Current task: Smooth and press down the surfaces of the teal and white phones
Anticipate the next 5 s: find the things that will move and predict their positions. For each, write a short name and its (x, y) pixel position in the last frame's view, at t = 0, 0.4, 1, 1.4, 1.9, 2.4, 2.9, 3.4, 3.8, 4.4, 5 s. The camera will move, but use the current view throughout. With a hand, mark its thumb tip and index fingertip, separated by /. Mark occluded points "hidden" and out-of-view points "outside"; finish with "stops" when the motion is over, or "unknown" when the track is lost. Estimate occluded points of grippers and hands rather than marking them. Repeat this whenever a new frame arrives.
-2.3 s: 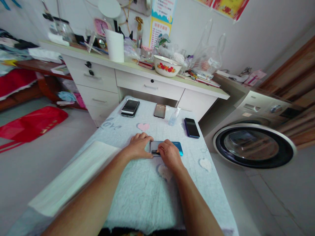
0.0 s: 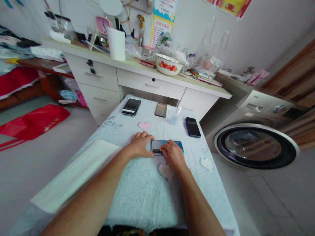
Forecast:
left hand: (152, 157)/(154, 141) (152, 156)/(154, 141) (152, 156)/(154, 141) (152, 156)/(154, 142) (152, 157)/(154, 141) (151, 157)/(154, 142) (151, 156)/(153, 142) (153, 158)/(154, 141) (153, 158)/(154, 140) (153, 156)/(155, 141) (155, 151)/(154, 143)
right hand: (162, 148)/(161, 151) (169, 145)/(167, 146) (158, 145)/(156, 147) (153, 148)/(150, 149) (157, 149)/(154, 150) (157, 152)/(154, 153) (153, 152)/(151, 154) (162, 150)/(159, 151) (171, 149)/(168, 150) (183, 146)/(181, 147) (183, 139)/(183, 140)

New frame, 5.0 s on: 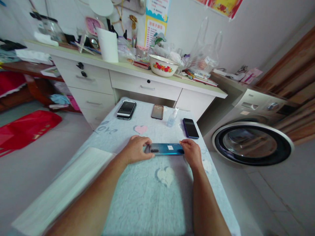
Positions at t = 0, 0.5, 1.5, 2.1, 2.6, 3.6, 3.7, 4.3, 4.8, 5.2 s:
teal smartphone: (166, 149) (167, 146) (165, 148) (162, 151) (159, 152) stops
left hand: (153, 156)/(151, 147) (154, 145)/(151, 145) (148, 142)/(150, 141) (152, 149)/(151, 140) (149, 144)/(145, 146) (144, 138)/(147, 139) stops
right hand: (181, 142)/(181, 143) (181, 140)/(182, 143) (180, 140)/(180, 143) (178, 141)/(178, 143) (177, 141)/(176, 142) (165, 146)/(162, 148) (163, 147)/(159, 149) (171, 145)/(167, 147) (158, 146)/(156, 148) (167, 145)/(164, 147)

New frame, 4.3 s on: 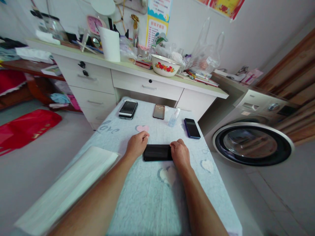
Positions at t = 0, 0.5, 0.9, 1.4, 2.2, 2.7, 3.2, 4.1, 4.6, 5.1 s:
right hand: (173, 145)/(169, 146) (161, 146)/(158, 148) (169, 145)/(166, 147) (173, 145)/(170, 147) (162, 150)/(159, 151) (169, 146)/(167, 148) (159, 148)/(156, 150) (170, 146)/(169, 150) (164, 153)/(160, 155) (178, 147)/(174, 148)

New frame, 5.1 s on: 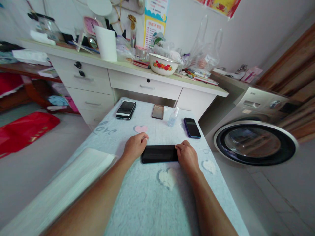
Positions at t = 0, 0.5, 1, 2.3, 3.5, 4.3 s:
right hand: (178, 147)/(174, 148) (167, 147)/(165, 151) (161, 158)/(157, 160) (164, 148)/(161, 151) (168, 148)/(166, 151) (171, 150)/(167, 152)

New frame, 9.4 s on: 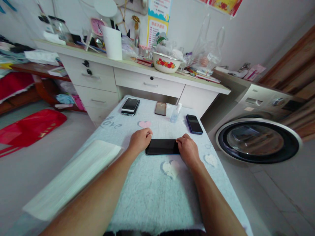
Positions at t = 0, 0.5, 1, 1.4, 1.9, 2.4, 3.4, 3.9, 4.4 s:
right hand: (178, 141)/(176, 142) (170, 144)/(166, 146) (169, 146)/(165, 147) (177, 142)/(173, 144) (176, 143)/(173, 145) (170, 147)/(166, 149) (179, 142)/(176, 143) (179, 143)/(176, 144) (171, 147)/(167, 148)

